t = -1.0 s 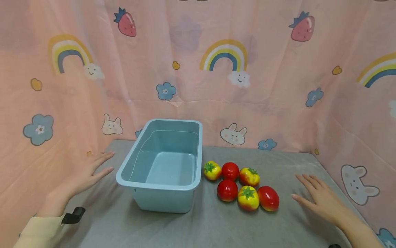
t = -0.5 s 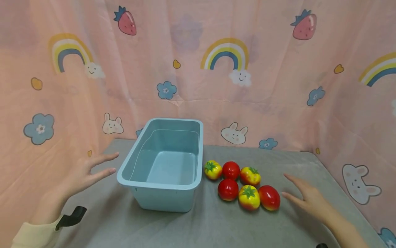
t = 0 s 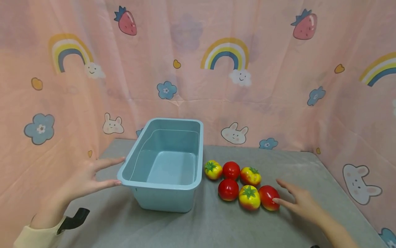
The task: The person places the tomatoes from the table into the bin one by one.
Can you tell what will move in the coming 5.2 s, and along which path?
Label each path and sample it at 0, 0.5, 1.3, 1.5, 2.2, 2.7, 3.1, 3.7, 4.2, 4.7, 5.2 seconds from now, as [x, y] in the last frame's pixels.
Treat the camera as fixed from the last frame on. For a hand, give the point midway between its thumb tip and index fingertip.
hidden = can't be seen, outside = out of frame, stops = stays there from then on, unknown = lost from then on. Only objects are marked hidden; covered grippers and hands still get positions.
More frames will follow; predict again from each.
red and yellow tomato: [269, 198] [269, 197] [269, 197] [269, 197] [272, 192] [269, 183] [262, 176] [253, 166] [245, 158] [236, 149] [224, 144]
right hand: [278, 189] [273, 193] [271, 194] [271, 193] [275, 188] [273, 180] [266, 173] [259, 163] [251, 154] [242, 147] [230, 142]

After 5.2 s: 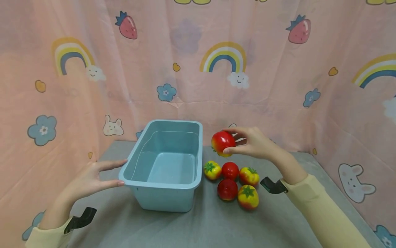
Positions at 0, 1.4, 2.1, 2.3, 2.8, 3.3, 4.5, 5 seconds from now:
red and yellow tomato: [223, 144] [188, 140] [179, 144] [163, 182] stops
right hand: [229, 142] [194, 136] [186, 138] [188, 138] [202, 141] [222, 148] [253, 167] [258, 177]

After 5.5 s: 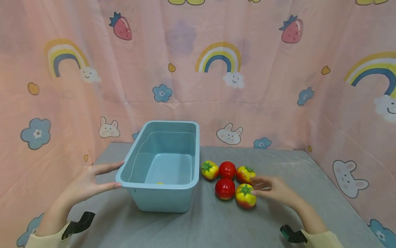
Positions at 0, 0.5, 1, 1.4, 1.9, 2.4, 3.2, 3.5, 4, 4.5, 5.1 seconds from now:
yellow-topped tomato with green stem: [246, 196] [246, 196] [245, 195] [245, 195] [245, 195] [246, 195] [250, 189] [250, 187] [247, 180] [243, 174] [233, 163]
right hand: [255, 185] [252, 190] [249, 192] [249, 191] [249, 191] [250, 191] [254, 186] [254, 184] [252, 177] [247, 171] [236, 161]

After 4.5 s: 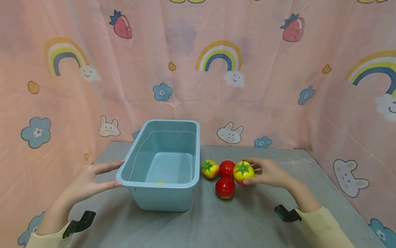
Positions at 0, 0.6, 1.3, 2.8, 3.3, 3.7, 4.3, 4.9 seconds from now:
yellow-topped tomato with green stem: [244, 173] [233, 162] [221, 153] [201, 143] [194, 142] [190, 140] [181, 140] [173, 146]
right hand: [247, 170] [237, 160] [225, 152] [205, 142] [198, 141] [193, 140] [184, 139] [178, 137]

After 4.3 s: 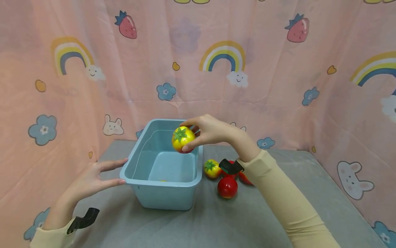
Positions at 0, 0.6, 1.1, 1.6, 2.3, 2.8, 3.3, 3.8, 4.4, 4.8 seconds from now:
yellow-topped tomato with green stem: [184, 139] [176, 146] [187, 152] stops
right hand: [188, 138] [181, 136] [191, 138] [205, 143] [220, 154] [227, 161] [232, 167] [236, 173] [239, 180] [237, 184]

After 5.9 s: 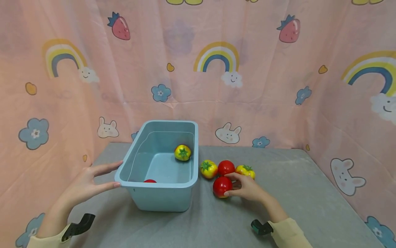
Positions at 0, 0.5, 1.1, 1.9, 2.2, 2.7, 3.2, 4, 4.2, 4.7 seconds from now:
red tomato: [223, 187] [223, 187] [224, 185] [226, 179] [225, 174] [223, 167] [220, 159] [212, 143] [208, 140] [199, 137]
right hand: [230, 184] [230, 184] [231, 183] [233, 176] [233, 172] [231, 165] [228, 156] [220, 142] [216, 139] [207, 136]

